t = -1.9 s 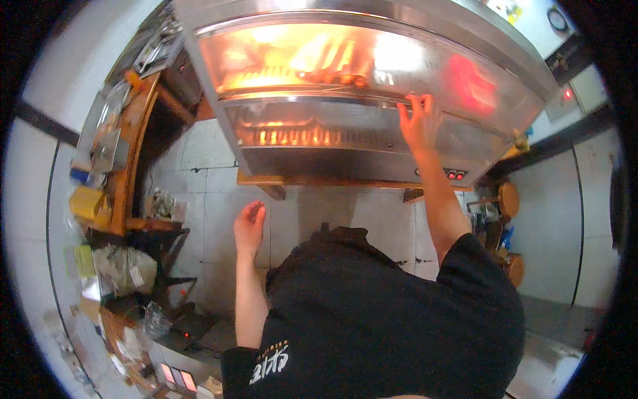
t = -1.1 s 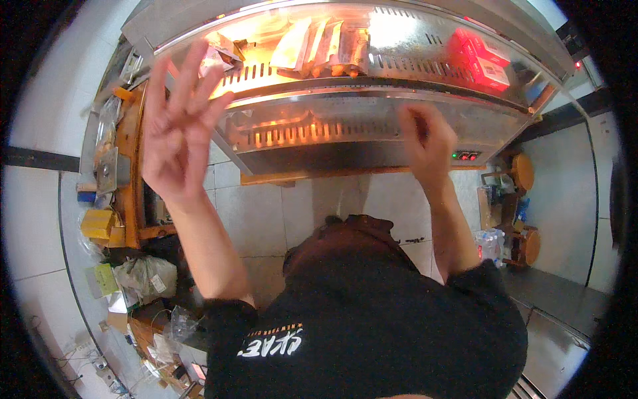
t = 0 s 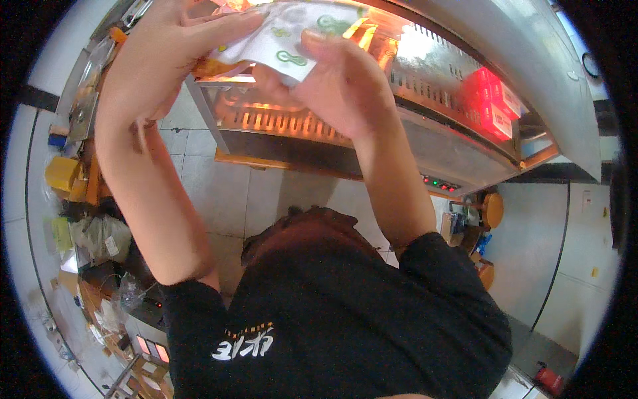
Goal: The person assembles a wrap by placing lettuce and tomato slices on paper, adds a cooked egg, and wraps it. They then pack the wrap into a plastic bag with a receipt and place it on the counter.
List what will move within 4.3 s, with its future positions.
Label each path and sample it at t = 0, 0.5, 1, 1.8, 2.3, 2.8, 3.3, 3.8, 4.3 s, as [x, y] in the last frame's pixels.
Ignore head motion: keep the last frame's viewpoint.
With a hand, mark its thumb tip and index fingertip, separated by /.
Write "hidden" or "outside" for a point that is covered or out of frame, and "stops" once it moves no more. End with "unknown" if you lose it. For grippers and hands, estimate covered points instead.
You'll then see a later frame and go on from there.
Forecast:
glass door of food warmer: [478, 28] outside outside [183, 262] hidden hidden hidden hidden hidden
white paper food pouch with green print: [287, 38] [287, 67] [277, 133] [193, 285] [196, 334] [194, 338] [191, 352] [186, 365] [186, 365]
clear plastic food box: hidden hidden hidden [229, 288] [158, 316] [153, 340] stops
clear plastic food box: hidden hidden hidden hidden [159, 314] [153, 339] stops
silver foil insulated bag: hidden hidden hidden [223, 363] [223, 363] [226, 363] [229, 356] [213, 384] [222, 376]
left hand: [301, 8]/outside [310, 47]/outside [248, 121]/outside [193, 301]/[177, 272] [198, 336]/[205, 343] [225, 346]/[219, 354] [243, 348]/[240, 348] [226, 395]/[223, 396] [240, 395]/[231, 398]
right hand: [326, 42]/[278, 38] [427, 15]/[430, 17] [422, 19]/[430, 16] [223, 270]/[223, 256] [156, 309]/[151, 299] [159, 327]/[155, 328] [190, 342]/[189, 344] [212, 378]/[213, 382] [164, 334]/[153, 336]

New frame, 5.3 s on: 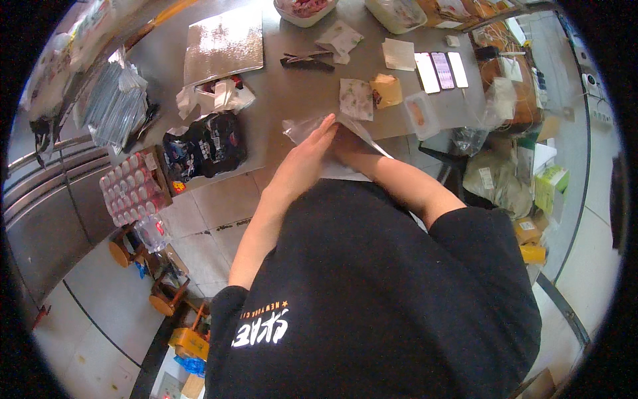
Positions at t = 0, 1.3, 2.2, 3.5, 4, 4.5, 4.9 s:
white paper food pouch with green print: [356, 99] [356, 99] [356, 99] [312, 150] [321, 134] hidden hidden
silver foil insulated bag: [334, 148] [323, 146] [328, 143] [317, 140] [314, 138] [306, 127] [320, 127]
burger wrapped in tan paper: [387, 91] [387, 91] [316, 158] hidden hidden hidden hidden
left hand: [311, 161]/[330, 126] [293, 154]/[309, 115] [288, 151]/[301, 116] [281, 148]/[292, 112] [289, 159]/[289, 152] [282, 127]/[271, 132] [302, 129]/[292, 130]
right hand: [323, 137]/[321, 124] [309, 144]/[301, 133] [321, 157]/[305, 141] [305, 136]/[299, 127] [354, 148]/[350, 141] [328, 112]/[339, 118] [332, 76]/[338, 75]

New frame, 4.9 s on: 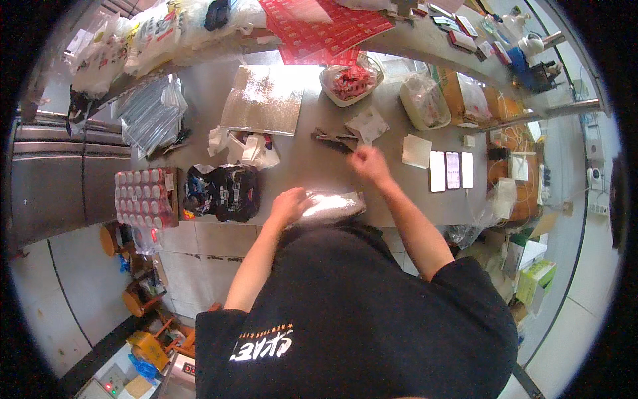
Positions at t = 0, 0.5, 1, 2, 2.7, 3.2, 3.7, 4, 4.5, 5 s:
red sealing sticker: hidden [355, 101] [330, 201] hidden hidden hidden hidden hidden hidden hidden
plastic bag of colorful packets: [249, 149] [249, 149] [249, 149] [246, 146] [239, 137] [247, 138] stops
left hand: [313, 201]/[304, 198] [313, 200]/[303, 202] [319, 204]/[310, 203] [273, 170]/[279, 169] [253, 147]/[273, 145] [245, 142]/[256, 139] [243, 144]/[255, 138] [242, 142]/[254, 136] [239, 144]/[250, 136] [235, 144]/[250, 137]
right hand: [352, 161]/[357, 160] [357, 103]/[357, 106] [332, 202]/[339, 191] [265, 151]/[268, 149] [258, 151]/[263, 150] [258, 141]/[269, 142] [261, 151]/[269, 151] [256, 152]/[265, 153] [261, 151]/[269, 152] [255, 152]/[262, 144]

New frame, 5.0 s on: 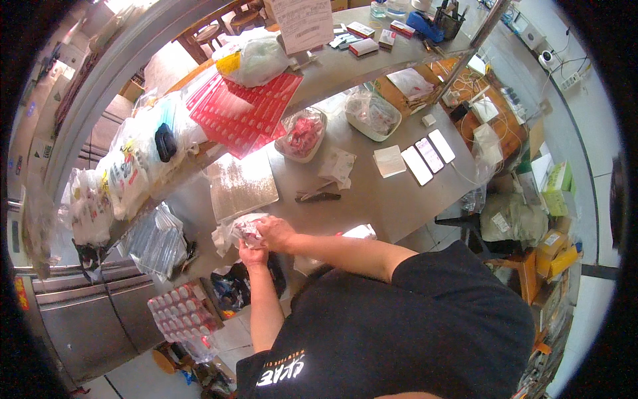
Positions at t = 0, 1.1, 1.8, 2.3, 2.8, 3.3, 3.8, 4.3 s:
left hand: [239, 237]/[248, 225] [242, 239]/[247, 229] [242, 240]/[247, 229] [242, 240]/[247, 230] [247, 238]/[254, 228] [316, 252]/[307, 246] [317, 246]/[315, 246] [265, 247]/[258, 241]
right hand: [257, 238]/[259, 228] [264, 227]/[260, 219] [265, 225]/[268, 213] [266, 228]/[273, 213] [278, 225]/[278, 214] [338, 254]/[334, 240] [351, 238]/[352, 226] [275, 226]/[270, 215]

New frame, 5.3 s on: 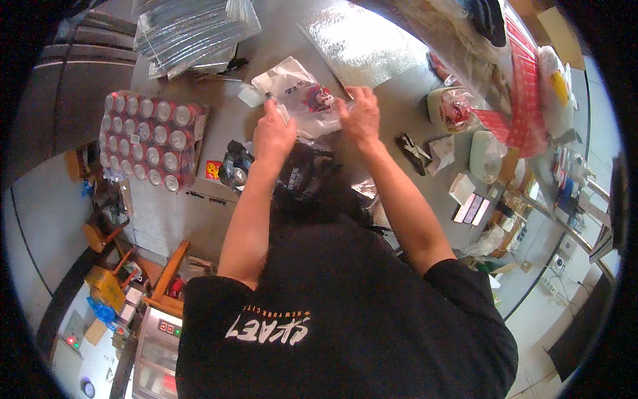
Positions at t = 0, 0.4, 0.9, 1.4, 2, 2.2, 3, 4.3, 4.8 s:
plastic bag of colorful packets: [307, 100] [319, 109] stops
white plastic takeout bag with red print: hidden hidden outside outside outside outside outside outside [508, 180]
left hand: [292, 118]/[281, 106] [323, 157]/[321, 153] [348, 138]/[345, 134] [319, 22]/[310, 18] outside outside outside outside [462, 173]/[460, 149]
right hand: [333, 103]/[346, 91] [363, 119]/[362, 110] [426, 20]/[434, 6] outside outside outside outside [545, 42]/[550, 27] [437, 227]/[443, 222]

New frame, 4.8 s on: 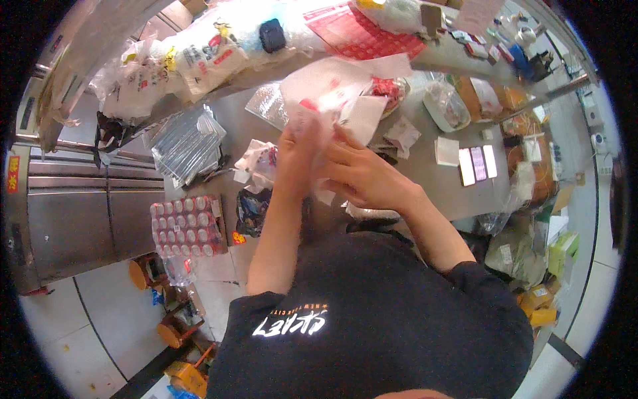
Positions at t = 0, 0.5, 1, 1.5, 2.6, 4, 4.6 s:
silver foil insulated bag: [372, 210] [372, 210] [372, 210] [372, 210] [372, 210] [387, 205] [412, 210]
red sealing sticker: [390, 196] [390, 196] hidden hidden hidden hidden [415, 200]
white plastic takeout bag with red print: [334, 98] [341, 178] [377, 190] [394, 196] [373, 204] [355, 154] [367, 181]
left hand: [307, 125]/[320, 115] [313, 165]/[316, 158] [360, 194]/[353, 190] [379, 204]/[377, 190] [366, 200]/[361, 197] [318, 161]/[312, 160] [332, 174]/[326, 169]
right hand: [339, 173]/[332, 164] [369, 167]/[362, 167] [370, 191]/[369, 189] [386, 186]/[382, 184] [377, 199]/[377, 201] [422, 192]/[422, 195] [431, 205]/[426, 213]

